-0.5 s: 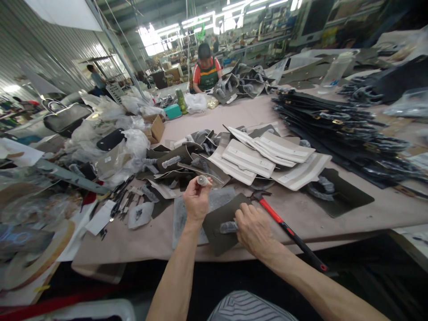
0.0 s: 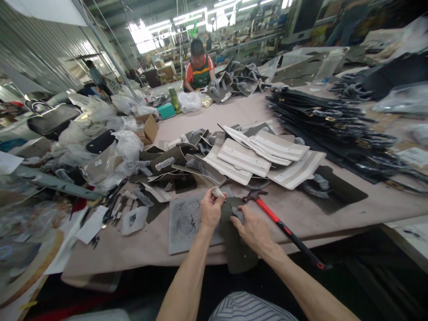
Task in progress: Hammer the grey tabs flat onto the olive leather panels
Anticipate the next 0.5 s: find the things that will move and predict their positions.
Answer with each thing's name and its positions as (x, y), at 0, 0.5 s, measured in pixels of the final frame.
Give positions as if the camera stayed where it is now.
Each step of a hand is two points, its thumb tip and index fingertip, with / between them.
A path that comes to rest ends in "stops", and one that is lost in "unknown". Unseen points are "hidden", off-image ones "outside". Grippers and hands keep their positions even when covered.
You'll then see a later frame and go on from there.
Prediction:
small whitish tube: (218, 193) (227, 197)
left hand: (224, 194)/(220, 189) (230, 198)/(228, 197)
right hand: (235, 216)/(238, 210) (256, 213)/(260, 207)

